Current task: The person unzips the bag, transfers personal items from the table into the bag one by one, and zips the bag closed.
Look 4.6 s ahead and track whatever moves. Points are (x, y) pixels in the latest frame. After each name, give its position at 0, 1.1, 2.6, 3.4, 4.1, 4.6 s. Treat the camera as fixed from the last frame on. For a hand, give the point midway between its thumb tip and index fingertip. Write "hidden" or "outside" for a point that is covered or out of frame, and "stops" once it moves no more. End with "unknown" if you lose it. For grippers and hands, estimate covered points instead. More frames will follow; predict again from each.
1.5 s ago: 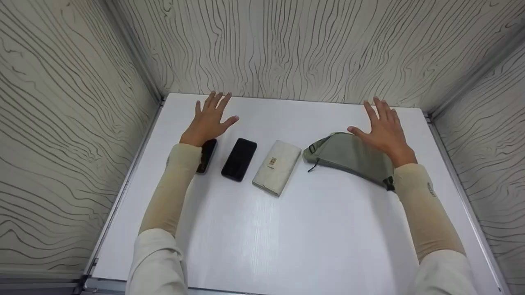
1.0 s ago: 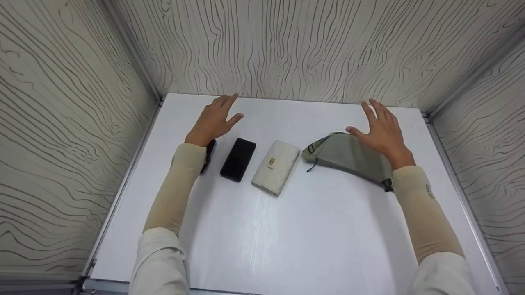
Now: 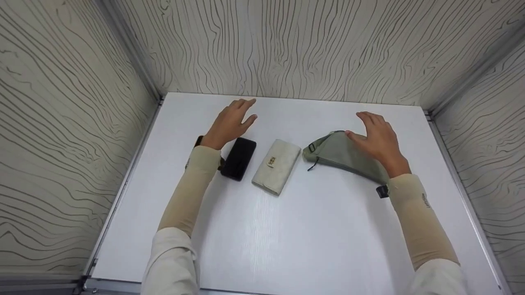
left hand: (262, 116) (279, 125) (295, 137) (303, 141) (309, 144) (311, 146)
right hand: (358, 130) (353, 139) (340, 149) (336, 154) (332, 158) (330, 159)

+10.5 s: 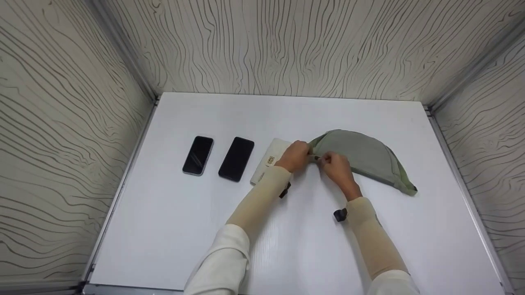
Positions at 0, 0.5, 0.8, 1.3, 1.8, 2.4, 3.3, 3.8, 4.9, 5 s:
right hand: (328, 167) (329, 168) (331, 168) (332, 169) (334, 169) (336, 170) (341, 170) (344, 171) stops

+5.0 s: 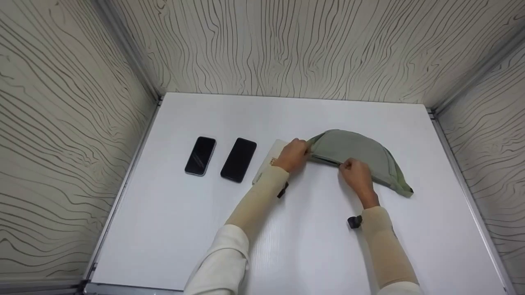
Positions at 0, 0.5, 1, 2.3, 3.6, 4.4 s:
right hand: (349, 174) (351, 174) (352, 174) (357, 175) (361, 177) (365, 177)

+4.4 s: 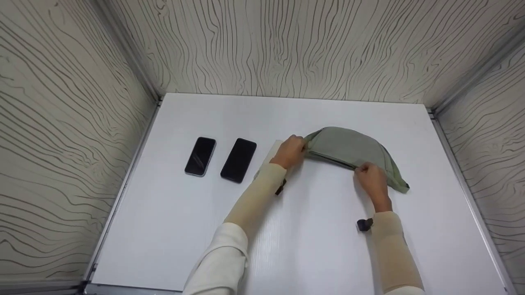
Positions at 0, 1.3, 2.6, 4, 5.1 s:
right hand: (366, 177) (371, 179) (378, 180) (392, 187) (394, 188)

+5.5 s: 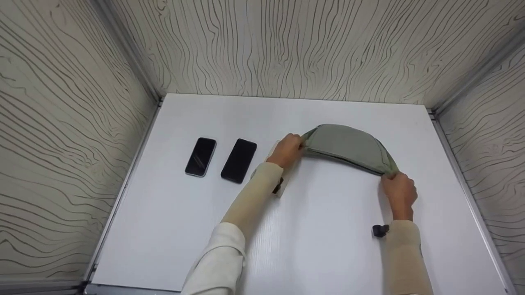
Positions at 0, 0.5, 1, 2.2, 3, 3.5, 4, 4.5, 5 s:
left hand: (309, 156) (311, 155) (319, 156) (336, 174) (333, 179) stops
right hand: (395, 189) (385, 177) (367, 171) (358, 167) (354, 168) (355, 167) (357, 165) (358, 166) (362, 161)

